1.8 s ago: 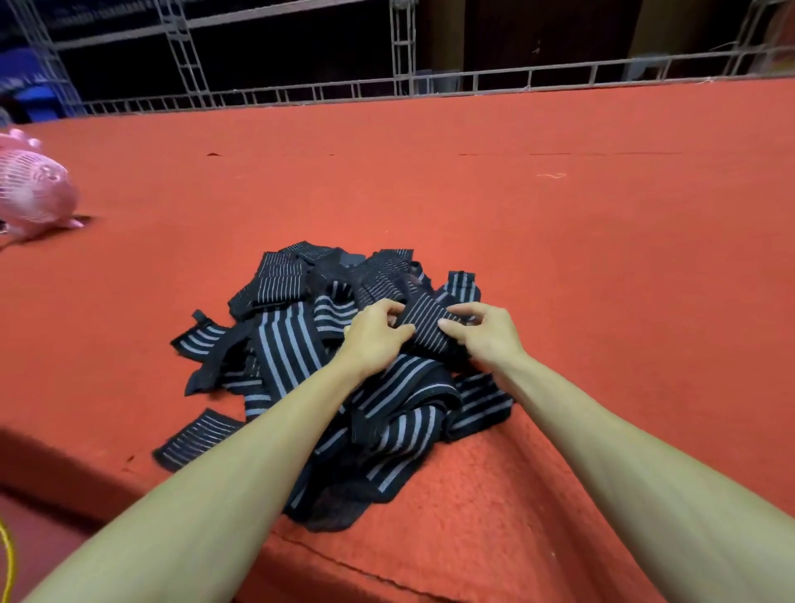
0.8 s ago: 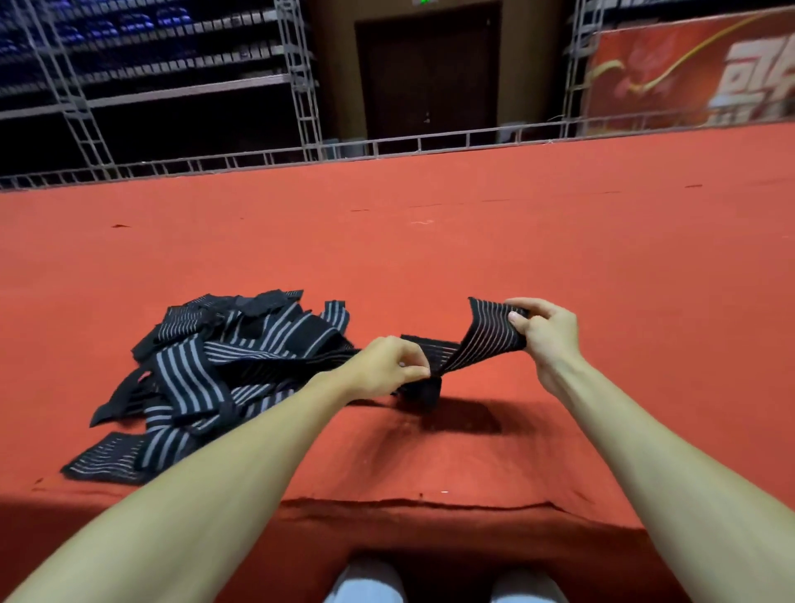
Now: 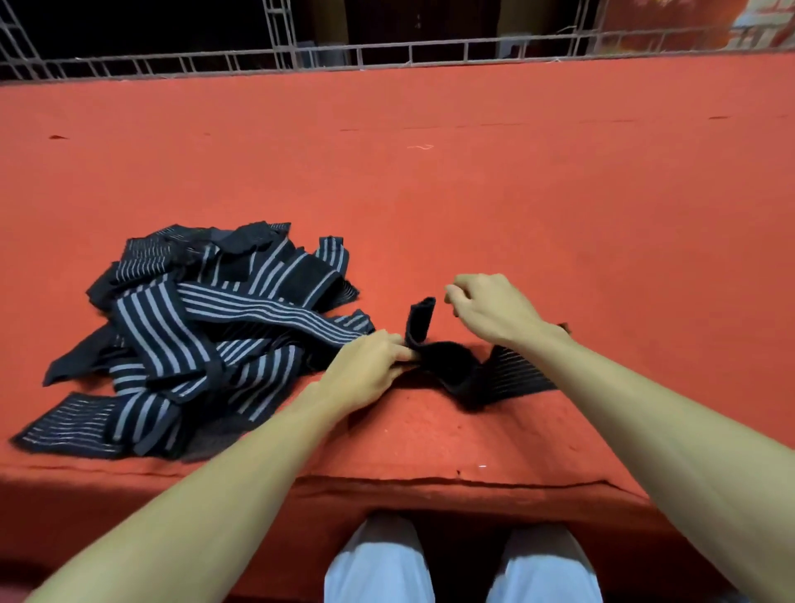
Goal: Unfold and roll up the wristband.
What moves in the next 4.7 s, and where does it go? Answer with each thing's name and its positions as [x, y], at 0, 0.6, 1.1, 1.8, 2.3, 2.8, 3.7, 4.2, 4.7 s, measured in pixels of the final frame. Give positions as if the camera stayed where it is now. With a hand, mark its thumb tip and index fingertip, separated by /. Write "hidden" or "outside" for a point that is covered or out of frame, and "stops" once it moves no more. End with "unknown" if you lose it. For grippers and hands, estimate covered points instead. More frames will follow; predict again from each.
black wrap with thin pinstripes: [472, 375] [442, 386] [473, 398] [522, 411] [549, 416] [518, 413] [538, 397] [575, 399] [639, 369]
black wristband with wide gray stripes: [261, 312] [264, 319] [281, 331] [281, 332] [317, 338] [317, 338] [289, 325] [282, 320] [282, 320]
left hand: [410, 365]/[423, 356] [355, 376]/[371, 366] [329, 382]/[367, 369] [415, 355]/[403, 369] [569, 352]/[562, 359] [507, 353]/[519, 357] [421, 358]/[414, 355] [561, 342]/[559, 299] [610, 305]/[597, 317]
right hand: [449, 289]/[453, 312] [398, 348]/[420, 357] [434, 368]/[436, 359] [593, 357]/[594, 351] [622, 333]/[617, 346] [577, 367]/[576, 349] [661, 381]/[659, 362] [659, 305]/[657, 292] [682, 172]/[676, 184]

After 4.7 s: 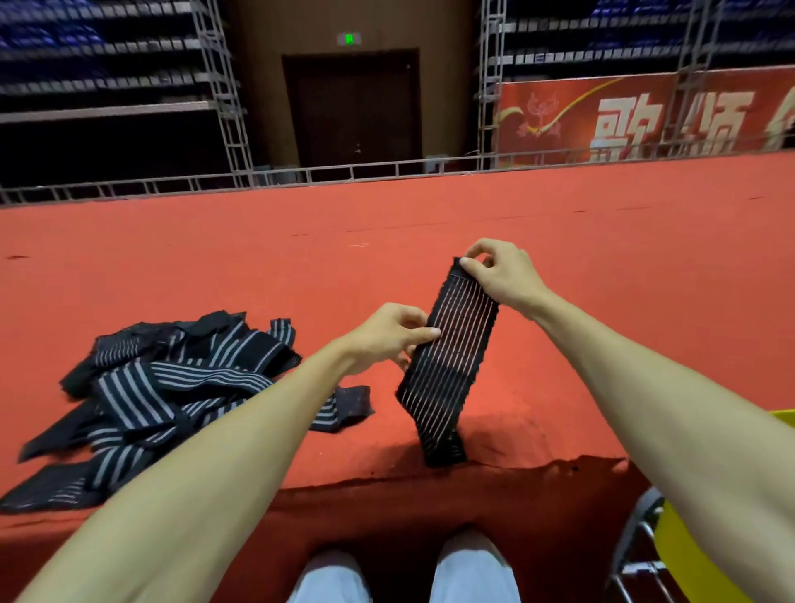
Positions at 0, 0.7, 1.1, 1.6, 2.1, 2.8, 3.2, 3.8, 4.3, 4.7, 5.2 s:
black wrap with thin pinstripes: [445, 361] [454, 419] [448, 437] stops
black wristband with wide gray stripes: [236, 380] [236, 380] [236, 380] [236, 380] [236, 380] [279, 388] [371, 368] [384, 379] [358, 353] [361, 349] [360, 382]
left hand: [437, 331]/[432, 339] [439, 370]/[436, 373] [424, 377]/[412, 378] [391, 370]/[397, 368] [257, 399]/[278, 394] [279, 416]/[282, 385] [342, 388]/[349, 382] [360, 428]/[351, 429] [338, 352]/[345, 359] [344, 351]/[349, 352] [341, 376]/[346, 375]
right hand: [461, 258]/[463, 263] [448, 313]/[447, 309] [437, 340]/[439, 335] [440, 360]/[439, 342] [353, 378]/[352, 374] [334, 385]/[331, 380] [423, 330]/[418, 330] [430, 341]/[429, 313] [408, 294]/[428, 315] [393, 306]/[388, 302] [377, 334]/[377, 326]

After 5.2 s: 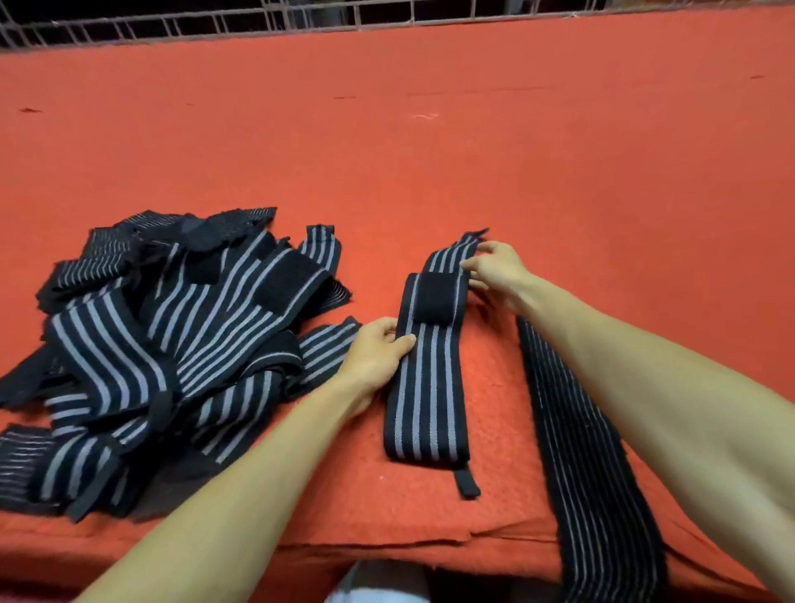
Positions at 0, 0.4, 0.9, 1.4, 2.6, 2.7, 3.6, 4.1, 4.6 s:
black wristband with wide gray stripes: [431, 333] [433, 349] [482, 366] [488, 399] stops
black wristband with wide gray stripes: [317, 354] [317, 354] [317, 354] [317, 354] [314, 355] [315, 357] [494, 394] [573, 471] [563, 436]
left hand: [411, 336]/[418, 334] [403, 381]/[420, 360] [490, 404]/[500, 397] [481, 507]/[449, 498] [277, 365]/[287, 346] [278, 365]/[285, 341] [510, 376]/[504, 375] [616, 385]/[581, 343] [632, 376]/[612, 393]
right hand: [464, 267]/[464, 254] [462, 342]/[467, 367] [522, 407]/[519, 414] [538, 483]/[545, 490] [324, 335]/[351, 330] [330, 342]/[348, 344] [662, 307]/[641, 268] [747, 289]/[699, 329] [780, 318]/[747, 281]

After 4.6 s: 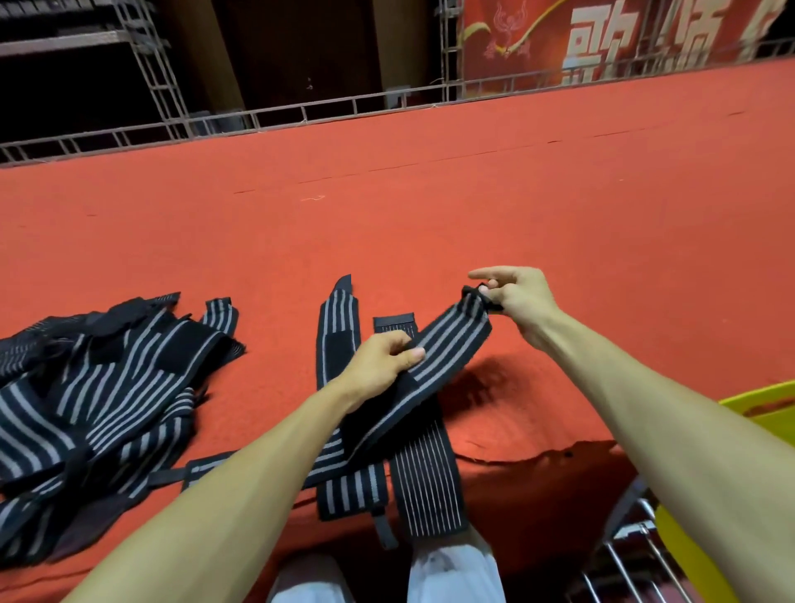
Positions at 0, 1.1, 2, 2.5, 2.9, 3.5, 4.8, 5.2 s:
black wristband with wide gray stripes: [339, 373] [339, 373] [339, 373] [339, 373] [339, 373] [339, 402] [370, 396] [364, 390]
black wristband with wide gray stripes: [391, 404] [254, 422] [260, 405] [280, 390] [268, 402] [257, 430] [287, 375] [285, 375]
left hand: [421, 351]/[407, 364] [273, 436]/[289, 422] [267, 377]/[271, 385] [274, 356]/[268, 376] [260, 412]/[257, 398] [258, 487]/[254, 471] [291, 322]/[300, 322] [298, 312]/[301, 316]
right hand: [490, 297]/[470, 279] [305, 247]/[318, 245] [301, 285]/[300, 275] [316, 291]/[311, 281] [348, 354]/[344, 359] [370, 446]/[383, 438] [339, 290]/[352, 293] [346, 280]/[350, 282]

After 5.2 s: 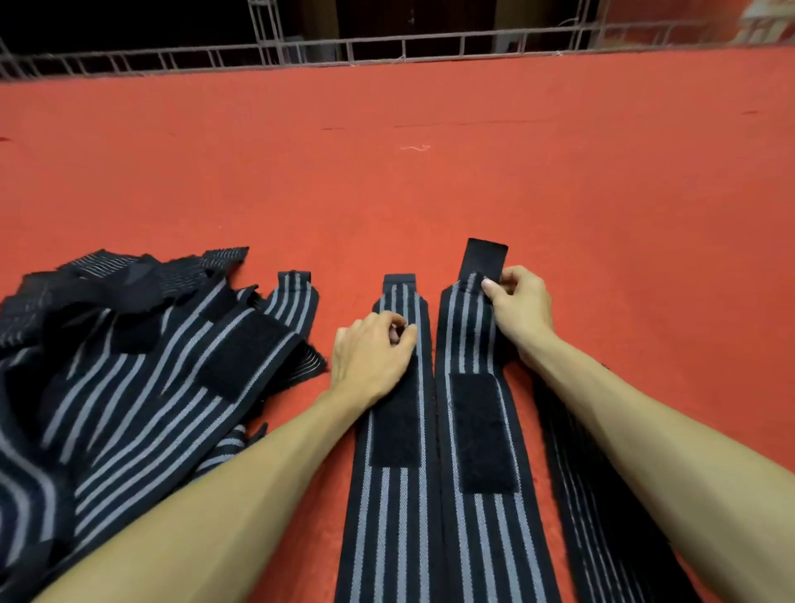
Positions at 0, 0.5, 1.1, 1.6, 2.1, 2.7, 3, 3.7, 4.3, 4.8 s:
black wristband with wide gray stripes: [487, 460] [479, 433] [497, 429] [447, 421] [429, 424] [435, 430] [423, 425] hidden outside [464, 547]
black wristband with wide gray stripes: [395, 454] [379, 448] [379, 448] [379, 448] [379, 448] [369, 445] [354, 474] hidden hidden outside
left hand: [409, 321]/[408, 324] [386, 262]/[390, 270] [420, 300]/[410, 294] [391, 314]/[381, 316] [376, 296]/[374, 296] [382, 296]/[384, 295] [371, 275]/[371, 275] unknown
right hand: [485, 280]/[488, 284] [413, 273]/[416, 270] [438, 273]/[437, 278] [412, 292]/[420, 287] [414, 292]/[419, 286] [417, 295]/[418, 293] [415, 271]/[416, 267] unknown

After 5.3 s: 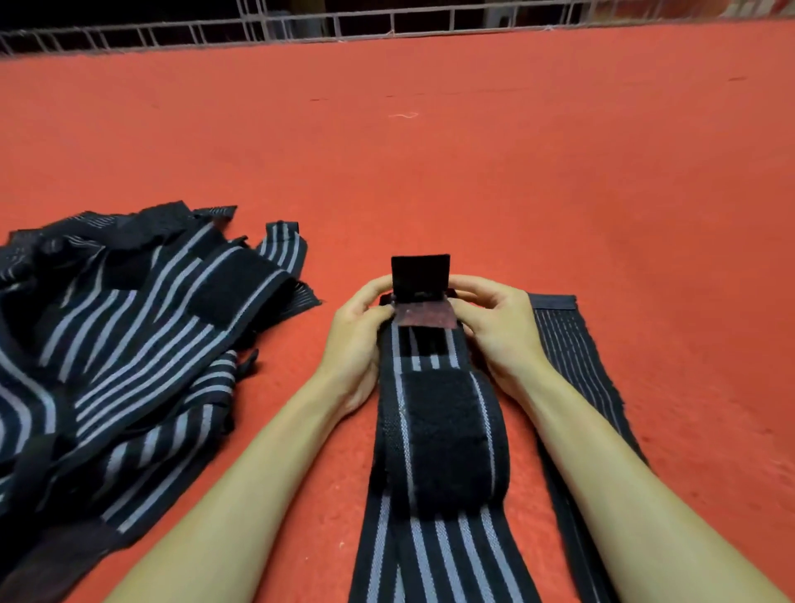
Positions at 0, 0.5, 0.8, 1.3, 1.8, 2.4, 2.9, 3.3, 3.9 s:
black wristband with wide gray stripes: [447, 448] [441, 441] [446, 435] [440, 422] [440, 408] [447, 397] [447, 380] [442, 371] [436, 365]
black wristband with wide gray stripes: [379, 504] [379, 498] [380, 498] [380, 486] [381, 470] [392, 464] [392, 455] [389, 447] [389, 447]
left hand: [397, 307]/[417, 281] [409, 315]/[402, 280] [410, 320]/[402, 286] [417, 294]/[419, 275] [419, 300]/[406, 275] [430, 325]/[420, 291] [419, 285]/[421, 291] [433, 311]/[415, 279] [438, 323]/[416, 277]
right hand: [435, 302]/[430, 283] [440, 284]/[445, 259] [437, 265]/[428, 305] [429, 301]/[434, 280] [433, 319]/[447, 268] [456, 267]/[445, 282] [461, 308]/[460, 266] [458, 265]/[440, 259] [441, 283]/[429, 278]

